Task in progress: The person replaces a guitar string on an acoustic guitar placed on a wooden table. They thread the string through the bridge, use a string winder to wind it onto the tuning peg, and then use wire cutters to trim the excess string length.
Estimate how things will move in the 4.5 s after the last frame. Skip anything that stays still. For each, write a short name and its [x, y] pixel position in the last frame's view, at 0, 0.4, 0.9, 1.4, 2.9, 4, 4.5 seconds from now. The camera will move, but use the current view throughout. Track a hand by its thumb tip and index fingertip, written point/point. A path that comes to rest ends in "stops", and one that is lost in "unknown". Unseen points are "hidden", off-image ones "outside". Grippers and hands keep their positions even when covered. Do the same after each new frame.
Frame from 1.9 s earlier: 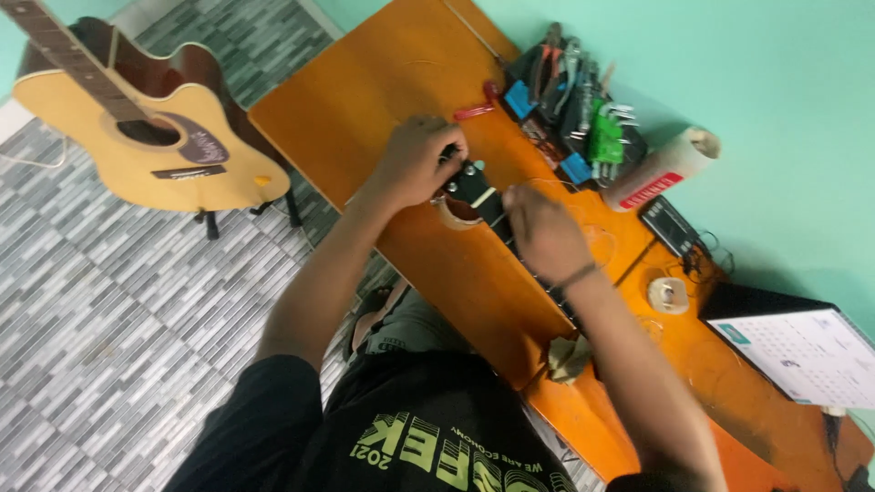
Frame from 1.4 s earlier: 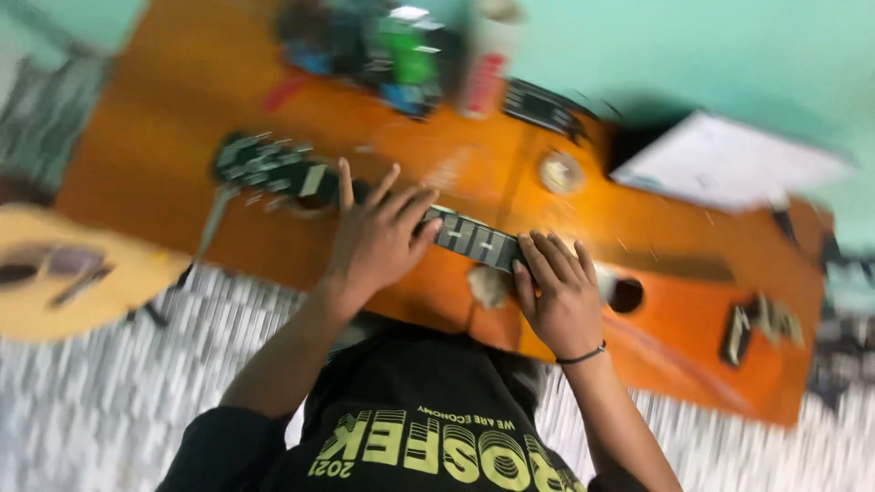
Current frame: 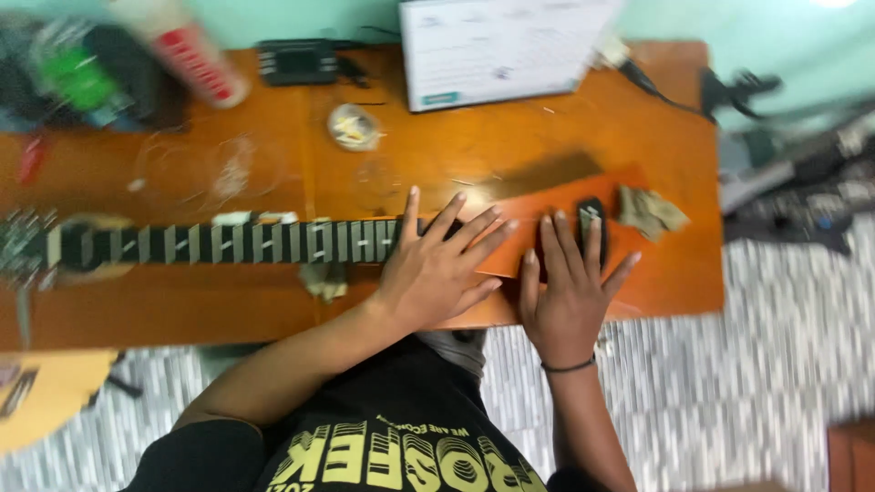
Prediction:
thin metal guitar string: [379, 175] [379, 175] [379, 175] [379, 175] [367, 178] [327, 186] [352, 183]
left hand: [502, 284]/[510, 226] [336, 297]/[306, 233] [220, 277]/[194, 239] [239, 256]/[218, 229] [259, 240]/[237, 204] [212, 146]/[244, 165] [212, 143]/[227, 160]
right hand: [532, 250]/[544, 218] [364, 289]/[374, 240] [351, 160]/[362, 147] [438, 187]/[457, 161] [358, 175]/[361, 168] [338, 217]/[334, 212] [367, 182]/[366, 174]

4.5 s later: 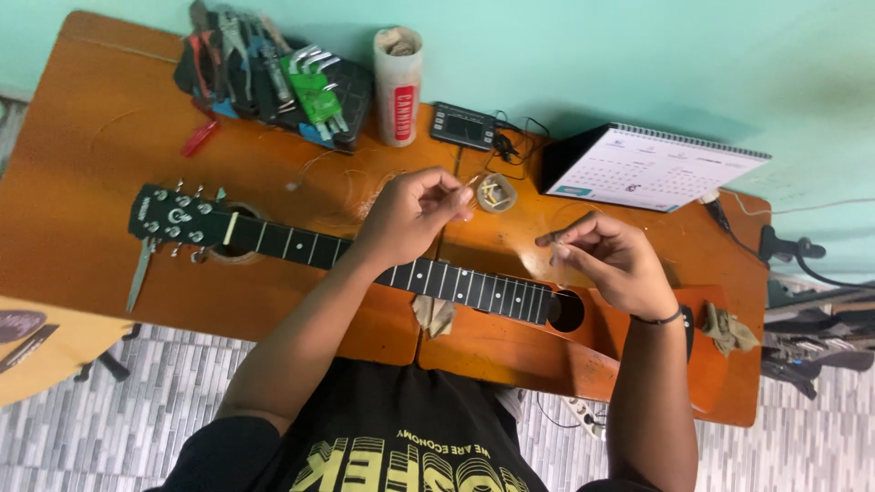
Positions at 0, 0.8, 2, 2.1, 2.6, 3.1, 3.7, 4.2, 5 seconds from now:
thin metal guitar string: [530, 246] [512, 209] [579, 225] [574, 225] [584, 221] [619, 236] [609, 233] [594, 236] [550, 239]
left hand: [471, 194]/[466, 207] [453, 202]/[453, 211] [457, 209]/[456, 215] [459, 211]/[456, 216] [457, 211]/[453, 217] [457, 208]/[453, 209] [452, 210]/[450, 214] [444, 190]/[446, 188] [434, 229]/[417, 228]
right hand: [555, 252]/[556, 245] [556, 259]/[564, 240] [672, 229]/[685, 259] [682, 239]/[701, 272] [715, 237]/[710, 235] [755, 235]/[760, 243] [789, 232]/[786, 241] [728, 238]/[731, 254] [649, 240]/[656, 248]

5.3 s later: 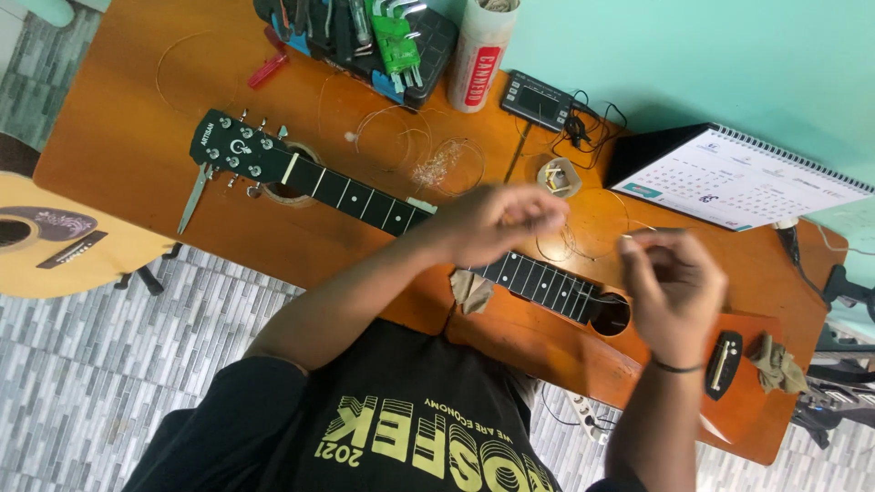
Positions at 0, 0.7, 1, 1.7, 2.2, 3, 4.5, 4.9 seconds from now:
thin metal guitar string: [602, 225] [591, 202] [593, 187] [525, 195] [621, 224] [588, 264] [614, 263] [616, 265]
left hand: [554, 221]/[568, 213] [495, 163]/[506, 184] [420, 107]/[447, 105] [324, 75]/[350, 94] [382, 89]/[399, 106] [563, 166]/[570, 196] [589, 257]/[581, 251] [590, 260]/[579, 258]
right hand: [625, 240]/[630, 245] [694, 227]/[676, 224] [771, 233]/[744, 239] [725, 247]/[707, 244] [751, 310]/[742, 313] [739, 393]/[739, 379] [740, 365]/[746, 356] [739, 361]/[742, 357]

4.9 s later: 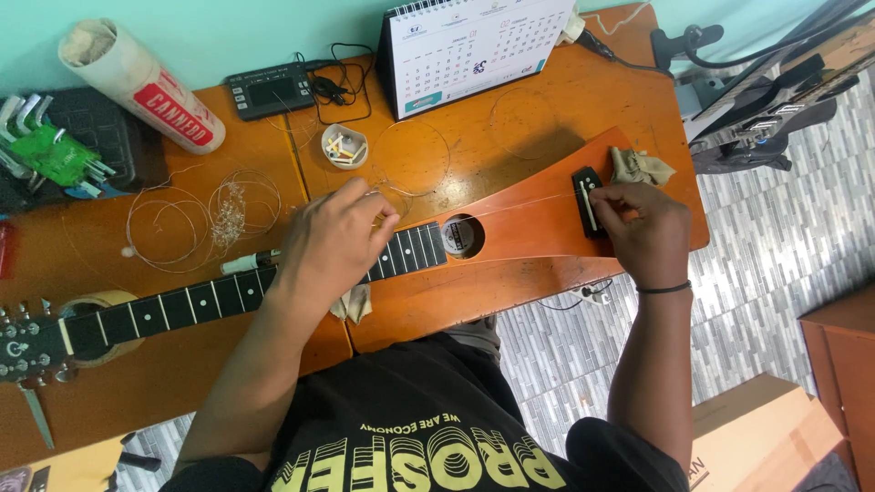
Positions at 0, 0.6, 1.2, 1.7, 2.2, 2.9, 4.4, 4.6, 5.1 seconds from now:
thin metal guitar string: [431, 195] [485, 219] [496, 230] [490, 224] [444, 248] [361, 248] [468, 241] [470, 240] [460, 236]
small white bridge pin: hidden hidden hidden hidden hidden [340, 149] [613, 185] [604, 186] [594, 191]
left hand: [393, 214]/[386, 218] [425, 229]/[413, 235] [445, 242]/[437, 254] [426, 243]/[421, 248] [380, 260]/[382, 274] [346, 254]/[346, 258] [373, 241]/[379, 240] [374, 246]/[380, 249] [382, 246]/[388, 250]
right hand: [596, 195]/[594, 191] [581, 195]/[587, 202] [599, 183]/[608, 181] [581, 194]/[590, 188] [535, 230]/[536, 224] [337, 152]/[363, 142] [617, 184]/[633, 172] [608, 185]/[621, 179] [604, 184]/[603, 184]

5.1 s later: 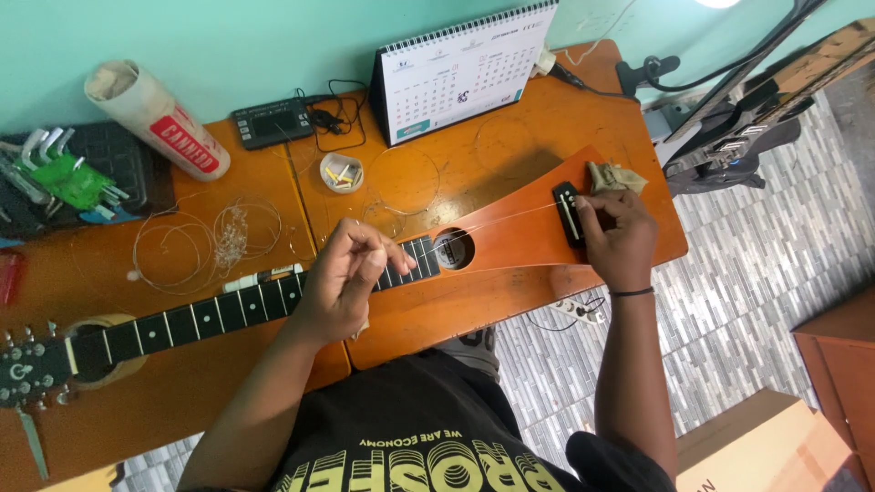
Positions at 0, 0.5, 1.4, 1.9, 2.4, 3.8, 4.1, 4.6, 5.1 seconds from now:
thin metal guitar string: [451, 243] [450, 236] [451, 240] [376, 266] [154, 354] [78, 363] [228, 323] [434, 272] [344, 296]
crumpled olive-beige cloth: [617, 179] [599, 187] [584, 199] [605, 196] stops
left hand: [380, 254]/[385, 259] [383, 254]/[387, 260] [382, 257]/[387, 257] [342, 273]/[351, 267] [52, 415]/[48, 387] outside/[2, 404] outside [430, 286]/[429, 262] [332, 305]/[322, 310]
right hand: [582, 198]/[582, 198] [603, 191]/[604, 185] [587, 208]/[592, 201] [498, 221]/[487, 206] [232, 306]/[258, 316] [143, 339]/[160, 338] [403, 254]/[411, 253] [437, 283]/[429, 279] [364, 301]/[364, 300]

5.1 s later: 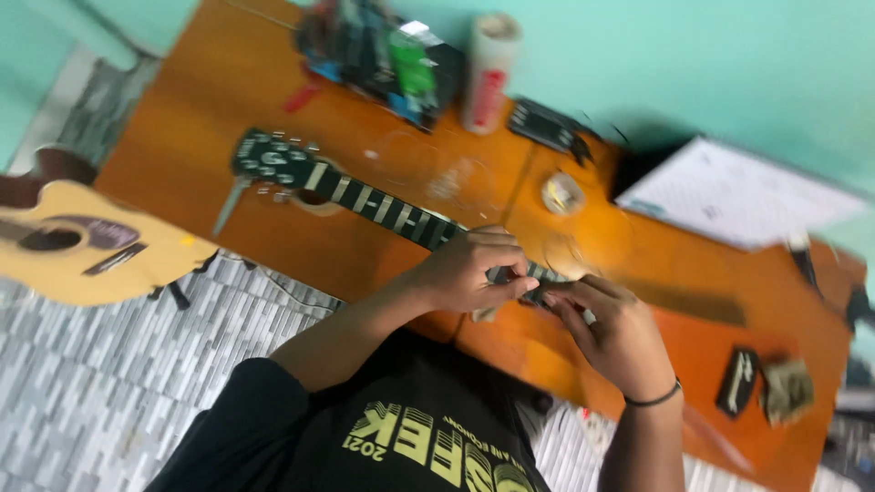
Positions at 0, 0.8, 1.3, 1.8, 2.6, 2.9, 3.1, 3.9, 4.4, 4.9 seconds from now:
thin metal guitar string: [541, 284] [432, 195] [429, 209] [422, 215] [426, 217] [427, 217] [428, 217] [478, 229] [511, 240] [515, 242]
long thin metal hex wrench: [292, 12] [292, 12] [292, 12] [292, 12] [292, 12] [291, 8] outside [677, 257] [660, 172] [695, 207]
left hand: [536, 285]/[517, 281] [429, 215]/[423, 215] [427, 218]/[425, 214] [424, 224]/[400, 220] [431, 233]/[442, 232] [434, 237]/[436, 227] [431, 231]/[415, 227] [462, 207]/[442, 220] [469, 204]/[447, 214] [473, 205]/[446, 213]
right hand: [550, 301]/[548, 299] [440, 157]/[431, 138] [319, 18]/[330, 23] outside/[342, 8] [271, 17]/[271, 10] [260, 12]/outside outside [654, 314]/[674, 263] [705, 219]/[711, 202] [738, 223]/[732, 223]

